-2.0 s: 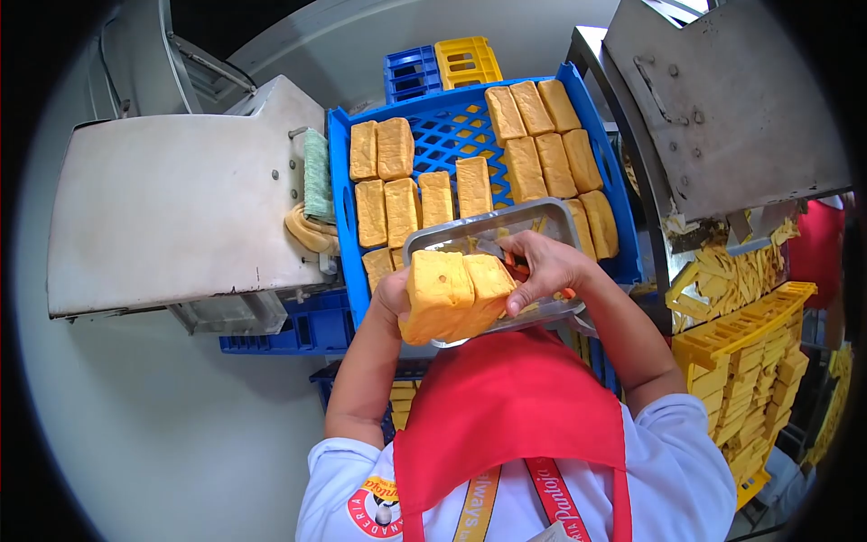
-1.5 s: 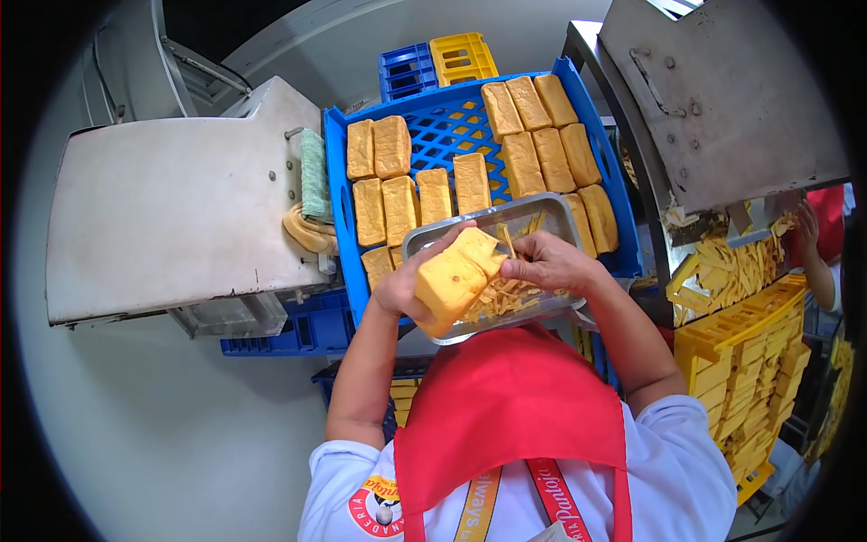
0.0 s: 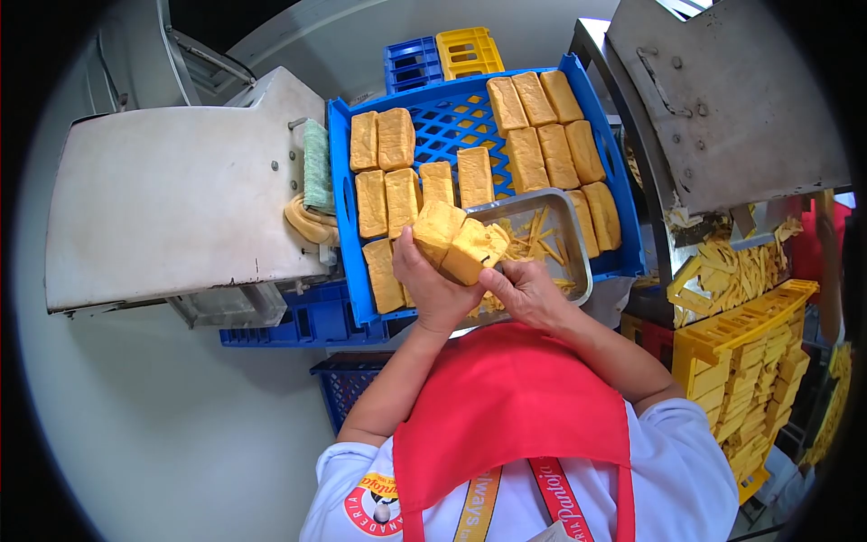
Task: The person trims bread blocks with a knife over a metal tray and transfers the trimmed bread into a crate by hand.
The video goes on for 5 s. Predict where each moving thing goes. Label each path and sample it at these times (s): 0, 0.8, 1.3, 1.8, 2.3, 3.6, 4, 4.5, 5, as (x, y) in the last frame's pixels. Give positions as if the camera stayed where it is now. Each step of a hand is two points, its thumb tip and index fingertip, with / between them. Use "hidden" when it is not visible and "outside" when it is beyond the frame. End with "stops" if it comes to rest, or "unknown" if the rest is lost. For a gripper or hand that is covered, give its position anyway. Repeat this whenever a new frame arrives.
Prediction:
orange-handled knife: (512, 271) (532, 252) (536, 253) (544, 266) (543, 263) (587, 289) (596, 295) (599, 276) (514, 251)
pair of bread loaves: (458, 243) (460, 262) (463, 257) (445, 250) (447, 250) (441, 128) stops
pair of bread loaves: (520, 102) (520, 102) (520, 102) (520, 102) (520, 102) (520, 102) (516, 102) (515, 104) (472, 284)
left hand: (494, 266)/(407, 230) (436, 229)/(474, 247) (441, 225)/(479, 244) (398, 235)/(450, 222) (399, 244)/(446, 228) (515, 94)/(470, 66) (544, 112)/(487, 77) (528, 143)/(471, 51) (477, 326)/(433, 222)
right hand: (478, 278)/(499, 290) (479, 260)/(502, 257) (474, 279)/(505, 269) (478, 293)/(521, 263) (488, 265)/(517, 262) (553, 281)/(571, 284) (562, 287)/(577, 290) (582, 252)/(586, 268) (488, 246)/(507, 255)

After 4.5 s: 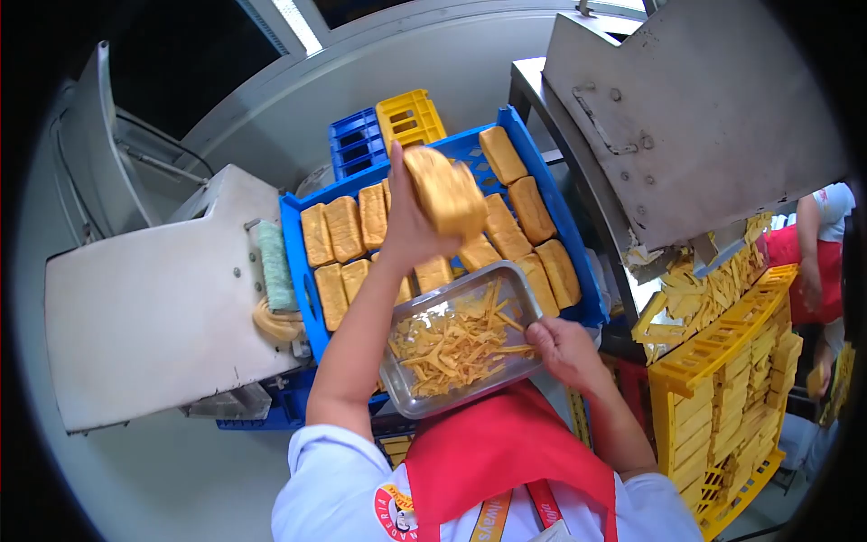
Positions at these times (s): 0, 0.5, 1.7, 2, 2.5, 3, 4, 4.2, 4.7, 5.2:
orange-handled knife: (553, 347) (461, 345) (477, 337) (473, 361) (474, 373) (477, 363) (483, 368) (485, 366) (488, 348) (475, 346)
pair of bread loaves: (444, 194) (427, 379) (424, 362) (417, 355) (420, 357) (400, 362) (406, 368) (407, 369) (399, 363) (415, 367)
left hand: (462, 233)/(394, 145) (439, 413)/(380, 332) (440, 398)/(389, 316) (436, 390)/(377, 314) (436, 388)/(379, 316) (426, 371)/(399, 350) (432, 376)/(359, 345) (434, 374)/(363, 347) (382, 360)/(390, 323) (385, 337)/(428, 336)
right hand: (532, 328)/(540, 339) (433, 347)/(457, 347) (443, 338)/(465, 353) (442, 408)/(475, 363) (444, 409)/(486, 380) (438, 396)/(482, 365) (452, 367)/(476, 373) (447, 372)/(475, 373) (464, 347)/(480, 357) (427, 365)/(451, 356)

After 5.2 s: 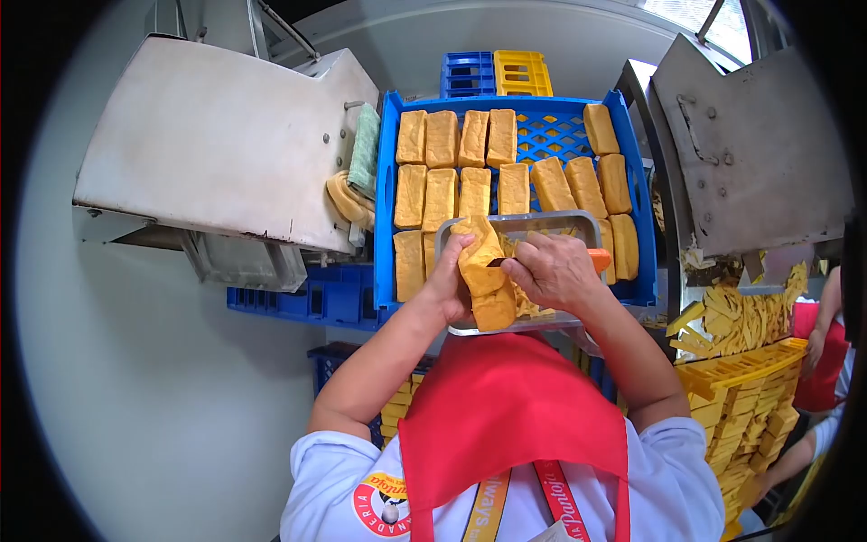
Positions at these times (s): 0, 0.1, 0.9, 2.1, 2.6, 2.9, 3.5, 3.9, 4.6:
orange-handled knife: (558, 260) (557, 259) (569, 259) (552, 274) (583, 283) (588, 303) (601, 297) (545, 282) (624, 304)
metal tray of bread trimmings: (520, 271) (520, 271) (520, 271) (520, 271) (520, 271) (520, 271) (519, 276) (466, 269) (470, 265)
pair of bread loaves: (485, 272) (484, 273) (493, 263) (474, 249) (470, 187) (534, 104) (544, 139) stops
pair of bread loaves: (604, 244) (604, 244) (604, 244) (604, 244) (604, 244) (604, 244) (604, 244) (604, 244) (601, 272)
left hand: (468, 231)/(505, 248) (472, 231)/(506, 249) (478, 223)/(507, 239) (428, 229)/(476, 225) (450, 167)/(476, 165) (551, 91)/(498, 82) (569, 142)/(543, 113) (540, 160)/(536, 138) (570, 265)/(605, 262)
right hand: (508, 264)/(530, 265) (506, 268)/(530, 265) (508, 273)/(536, 266) (515, 264)/(530, 287) (549, 268)/(565, 277) (556, 288)/(570, 297) (593, 291)/(603, 288) (542, 284)/(552, 279) (616, 300)/(622, 294)

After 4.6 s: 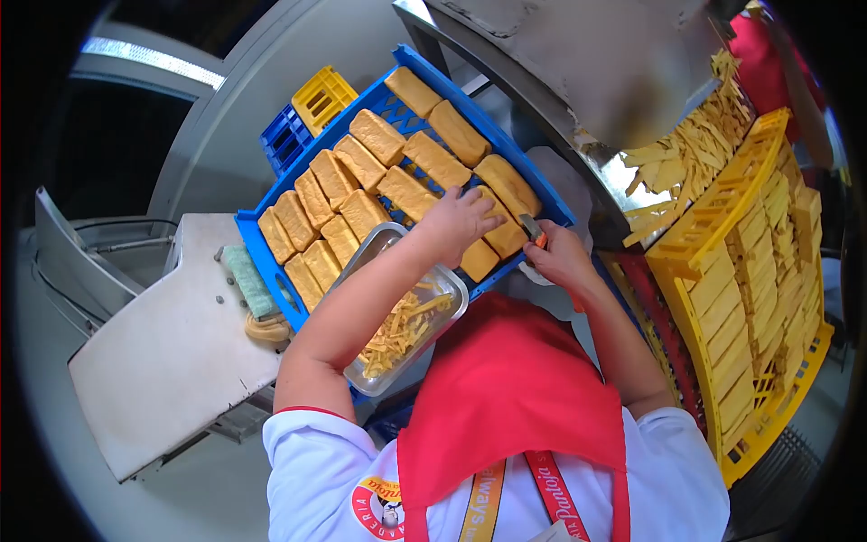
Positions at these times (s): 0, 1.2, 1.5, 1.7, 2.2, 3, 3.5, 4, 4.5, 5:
orange-handled knife: (540, 240) (570, 244) (555, 238) (516, 261) (398, 288) (408, 286) (409, 279) (412, 277) (409, 297) (411, 282)
pair of bread loaves: (485, 237) (481, 230) (436, 229) (364, 297) (345, 352) (348, 345) (344, 337) (335, 335) (329, 342) (327, 360)
single bread loaf: (509, 187) (509, 187) (509, 187) (483, 221) (459, 246) stops
left hand: (458, 248)/(493, 216) (464, 238)/(507, 199) (447, 249)/(426, 173) (409, 306)/(331, 251) (396, 357)/(318, 312) (398, 350)/(323, 303) (379, 347)/(319, 300) (378, 342)/(309, 301) (380, 345)/(301, 316) (335, 347)/(324, 311)
right hand: (527, 246)/(534, 230) (536, 221)/(539, 212) (514, 216)/(518, 204) (463, 231)/(470, 214) (362, 299)/(385, 287) (367, 309)/(396, 296) (368, 302)/(392, 288) (368, 292)/(409, 287) (366, 320)/(400, 307) (379, 302)/(408, 289)

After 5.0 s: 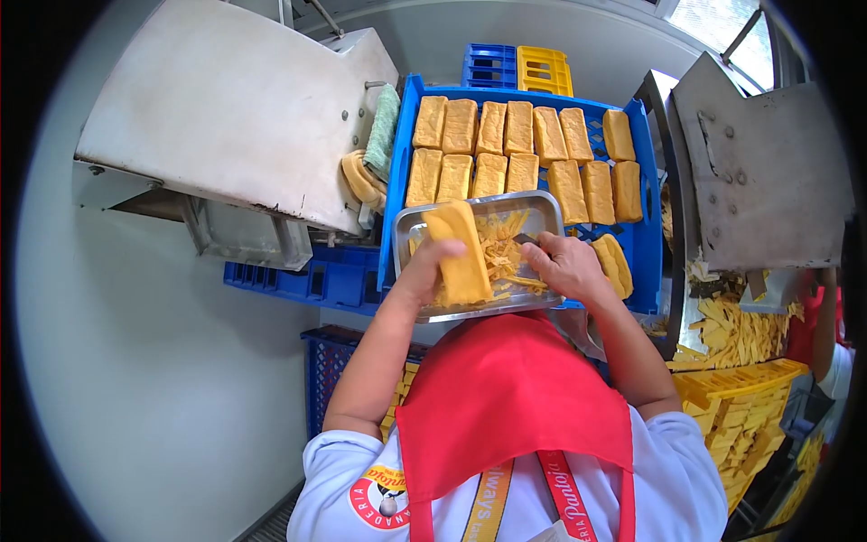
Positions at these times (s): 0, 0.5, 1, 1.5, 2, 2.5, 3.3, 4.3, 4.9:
orange-handled knife: (555, 257) (534, 253) (539, 243) (538, 240) (546, 244) (546, 244) (630, 289) (608, 299) (517, 266)
pair of bread loaves: (459, 253) (461, 250) (464, 249) (466, 245) (444, 233) (451, 235) (551, 215) (614, 254) (614, 254)
single bread loaf: (612, 266) (612, 266) (612, 266) (612, 266) (612, 266) (612, 266) (615, 256) (586, 240) (459, 246)
left hand: (466, 250)/(460, 213) (429, 216)/(476, 226) (442, 215)/(486, 225) (443, 212)/(486, 221) (403, 206)/(456, 207) (409, 205)/(462, 205) (564, 200)/(574, 190) (557, 270)/(575, 229) (472, 272)/(459, 232)
right hand: (523, 249)/(539, 260) (487, 257)/(511, 258) (477, 271)/(509, 254) (482, 260)/(516, 247) (498, 256)/(522, 252) (491, 262)/(521, 252) (606, 278)/(628, 267) (617, 230)/(589, 246) (486, 255)/(498, 270)

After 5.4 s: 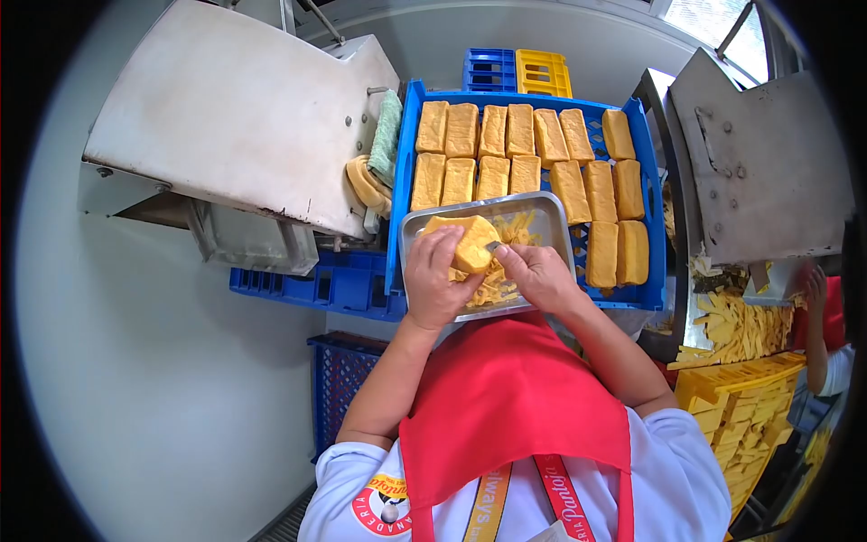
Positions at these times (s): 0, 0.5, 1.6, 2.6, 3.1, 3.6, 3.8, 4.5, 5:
orange-handled knife: (528, 266) (530, 261) (546, 267) (554, 263) (636, 297) (624, 331) (605, 299) (608, 327) (622, 323)
metal tray of bread trimmings: (486, 256) (486, 256) (486, 256) (486, 256) (486, 256) (492, 257) (496, 255) (513, 261) (513, 261)
single bread loaf: (463, 243) (447, 247) (454, 252) (445, 243) (595, 237) (607, 273) (582, 260) stops
left hand: (477, 266)/(462, 228) (411, 232)/(438, 225) (430, 222)/(452, 228) (431, 217)/(430, 225) (606, 212)/(577, 185) (567, 281)/(574, 254) (567, 281)/(575, 255) (560, 192)/(592, 185) (557, 184)/(589, 179)
right hand: (497, 253)/(514, 265) (504, 248)/(512, 263) (504, 258)/(525, 266) (505, 273)/(531, 260) (625, 258)/(626, 267) (624, 287)/(611, 288) (591, 274)/(592, 289) (600, 292)/(597, 302) (629, 288)/(617, 296)

